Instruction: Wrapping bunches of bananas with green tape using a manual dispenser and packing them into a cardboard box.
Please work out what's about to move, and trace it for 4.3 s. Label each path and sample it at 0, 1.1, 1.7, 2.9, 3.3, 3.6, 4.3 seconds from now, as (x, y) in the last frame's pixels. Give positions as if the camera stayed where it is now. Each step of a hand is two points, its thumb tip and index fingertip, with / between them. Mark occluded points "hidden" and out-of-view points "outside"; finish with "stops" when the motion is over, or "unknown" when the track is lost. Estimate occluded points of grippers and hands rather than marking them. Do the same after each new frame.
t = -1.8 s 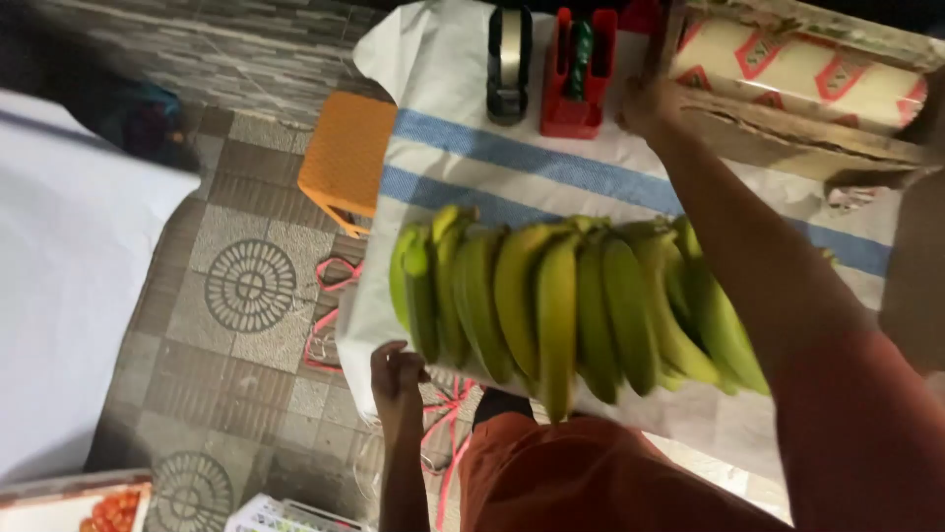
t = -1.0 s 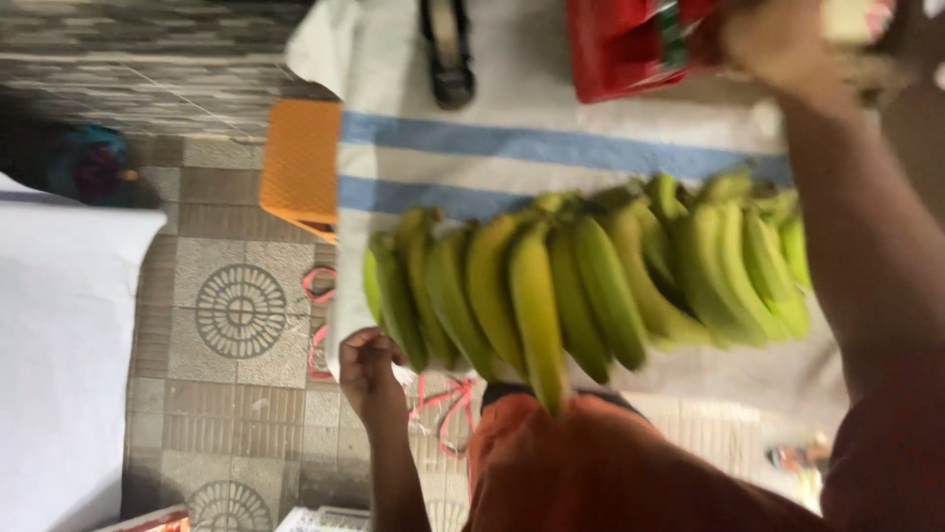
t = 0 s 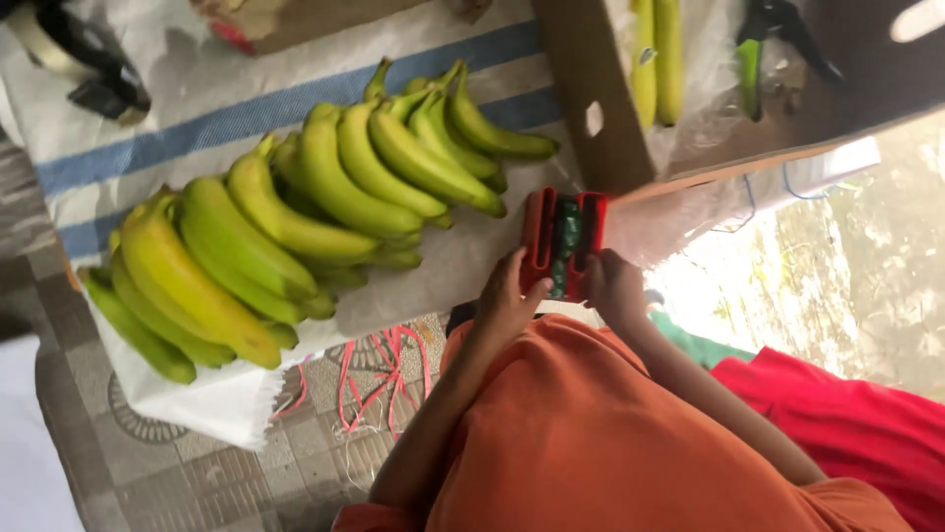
red tape dispenser with green tape: (564, 245) (555, 226) stops
pair of bananas with sticker: (656, 59) (646, 50) (749, 37) (617, 213) (713, 79) (657, 53) (644, 72)
left hand: (548, 279)/(523, 245) (533, 248)/(517, 229) (522, 249)/(510, 229) (446, 217)/(426, 216) (506, 262)/(478, 251) (413, 199)/(393, 186) (364, 144)/(310, 109)
right hand: (588, 257)/(584, 272) (616, 95)/(685, 45) (745, 60)/(757, 18) (613, 283)/(622, 214) (696, 28)/(696, 43) (635, 78)/(663, 78) (602, 33)/(638, 2)

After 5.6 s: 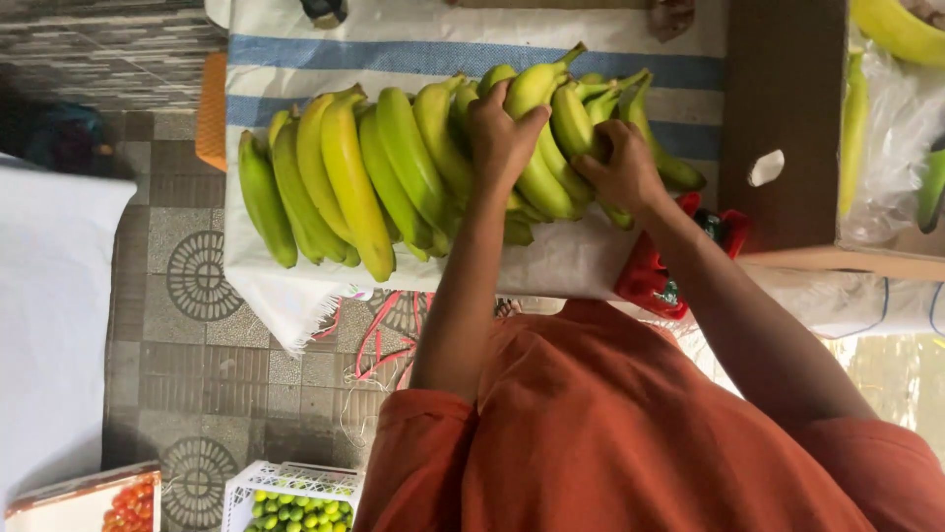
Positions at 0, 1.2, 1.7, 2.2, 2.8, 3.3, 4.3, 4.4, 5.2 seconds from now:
red tape dispenser with green tape: (679, 260) (679, 260) (679, 260) (679, 260) (679, 260) (679, 260) (679, 260) (679, 260) (720, 266)
shorter green banana: (532, 126) (661, 144) (601, 197) (779, 117) (808, 161) (747, 221) (639, 321) (635, 325) (809, 340)
longer yellow-green banana: (898, 30) (898, 44) (911, 23) (917, 67) (934, 183) (838, 243) (690, 352) (683, 357) (883, 364)
left hand: (546, 105)/(528, 91) (661, 113)/(709, 99) (617, 166)/(639, 143) (820, 84)/(798, 78) (906, 181)/(826, 121) (837, 228)/(749, 187) (674, 316)/(641, 314) (664, 319)/(631, 315) (666, 236)/(654, 248)
right hand: (577, 159)/(592, 137) (910, 66)/(919, 60) outside unknown

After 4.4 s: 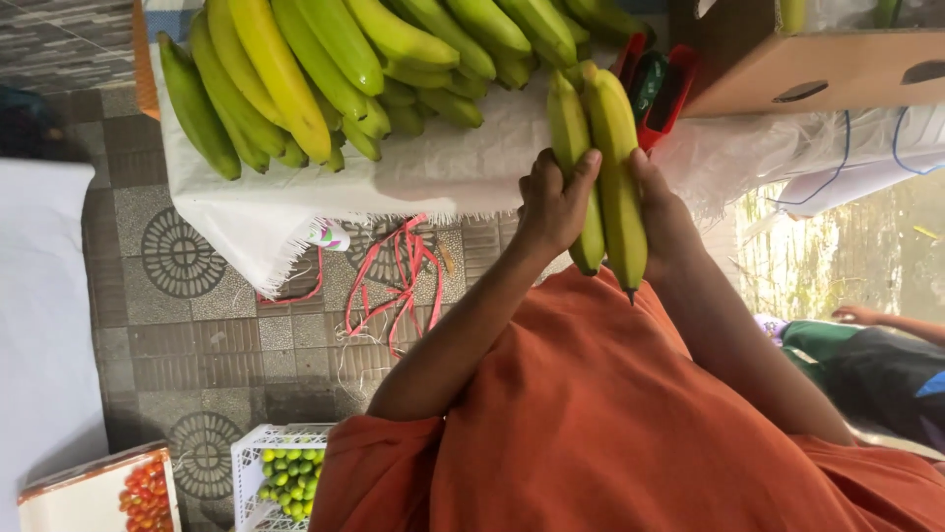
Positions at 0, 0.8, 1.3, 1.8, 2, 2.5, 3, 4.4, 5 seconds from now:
red tape dispenser with green tape: (654, 86) (645, 103) (632, 100) (632, 108) (645, 101) stops
shorter green banana: (576, 170) (756, 152) (742, 171) (722, 145) (690, 138) (642, 153) (658, 159) (703, 134) (682, 130)
longer yellow-green banana: (619, 177) (808, 148) (799, 169) (779, 149) (747, 138) (686, 148) (700, 150) (751, 125) (726, 113)
left hand: (598, 144)/(573, 166) (607, 90)/(600, 112) (605, 99)/(599, 126) (611, 105)/(601, 129) (638, 102)/(630, 75) (636, 141)/(608, 102) (644, 141)/(619, 111) (638, 172)/(615, 157) (644, 163)/(620, 155)
right hand: (625, 154)/(591, 149) (791, 185)/(724, 170) (792, 189)/(724, 175) (764, 166)/(710, 151) (735, 160)/(686, 141) (710, 125)/(641, 151) (710, 141)/(654, 164) (739, 142)/(690, 136) (713, 128)/(670, 127)

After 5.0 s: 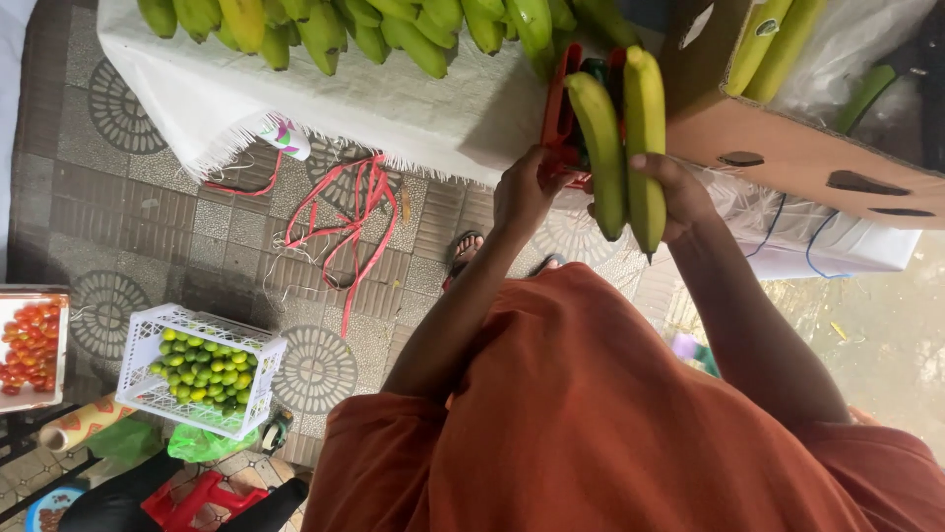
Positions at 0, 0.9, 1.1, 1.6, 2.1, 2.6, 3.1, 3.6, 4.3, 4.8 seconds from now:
shorter green banana: (602, 152) (588, 260) (582, 259) (582, 259) (597, 253) (577, 251) (620, 257) (585, 236) (577, 206) (580, 209)
longer yellow-green banana: (645, 151) (632, 266) (624, 267) (624, 266) (639, 263) (612, 269) (656, 266) (599, 216) (606, 186) (607, 186)
left hand: (576, 174)/(559, 158) (569, 229)/(569, 231) (567, 243)/(561, 233) (562, 246)/(558, 248) (560, 219)/(558, 222) (568, 215)/(566, 217) (574, 218)/(574, 219) (571, 220)/(570, 225) (576, 242)/(578, 251) (559, 269)/(556, 280)
right hand: (623, 160)/(599, 146) (618, 273)/(588, 255) (607, 276)/(577, 257) (601, 274)/(581, 257) (620, 266)/(598, 254) (635, 243)/(582, 242) (641, 272)/(614, 263) (590, 227)/(581, 234) (594, 204)/(586, 205) (592, 202)/(586, 209)

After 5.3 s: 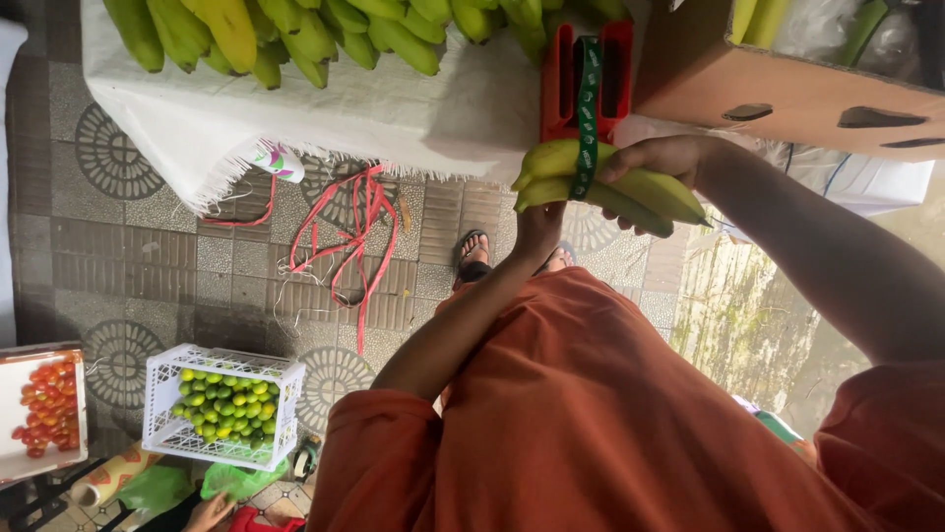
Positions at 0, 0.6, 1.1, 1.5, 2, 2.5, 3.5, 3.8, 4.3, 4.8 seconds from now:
shorter green banana: (594, 197) (596, 211) (601, 261) (596, 258) (599, 254) (607, 257) (594, 222) (586, 186) (596, 186) (602, 174)
longer yellow-green banana: (616, 170) (616, 185) (617, 239) (615, 239) (617, 234) (619, 246) (590, 274) (587, 240) (593, 238) (598, 230)
left hand: (575, 193)/(567, 193) (556, 159)/(547, 143) (574, 157)/(569, 176) (596, 149)/(593, 155) (598, 150)/(591, 154) (613, 203)/(616, 178) (547, 111)/(547, 98) (548, 220)/(540, 102) (578, 195)/(559, 196) (576, 176)/(578, 193)
right hand: (601, 184)/(594, 199) (604, 200)/(597, 215) (598, 258)/(599, 263) (593, 256)/(595, 259) (593, 256)/(600, 253) (607, 289)/(619, 233) (601, 292)/(629, 193) (604, 259)/(627, 158) (607, 253)/(624, 154) (615, 242)/(633, 144)

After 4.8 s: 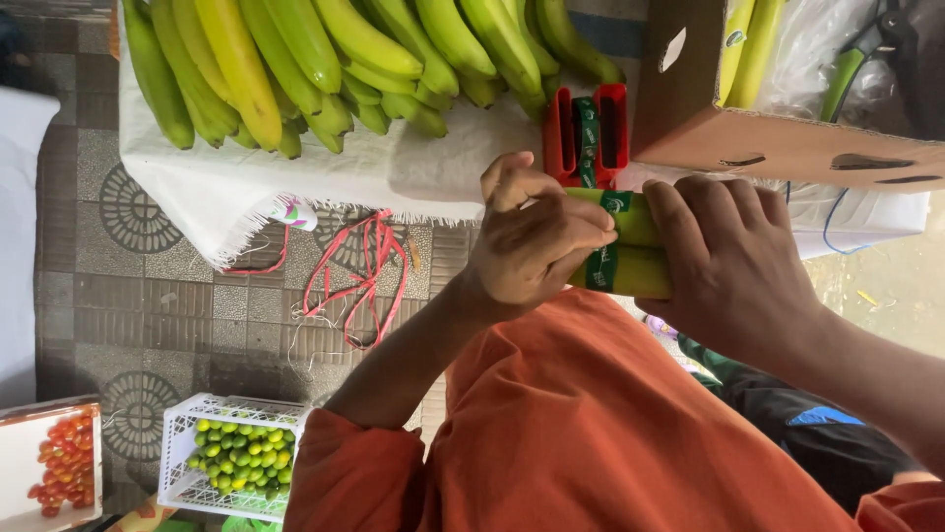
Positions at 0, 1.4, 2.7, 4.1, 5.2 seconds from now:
shorter green banana: (623, 217) (619, 224) (615, 221) (541, 190) outside
longer yellow-green banana: (623, 270) (617, 272) (614, 271) (591, 194) outside
left hand: (603, 225)/(606, 241) (593, 227)/(610, 178) (597, 209)/(600, 221) (443, 80)/(496, 54) outside
right hand: (640, 281)/(653, 190) (619, 287)/(632, 193) (620, 284)/(631, 189) (557, 218)/(536, 164) outside

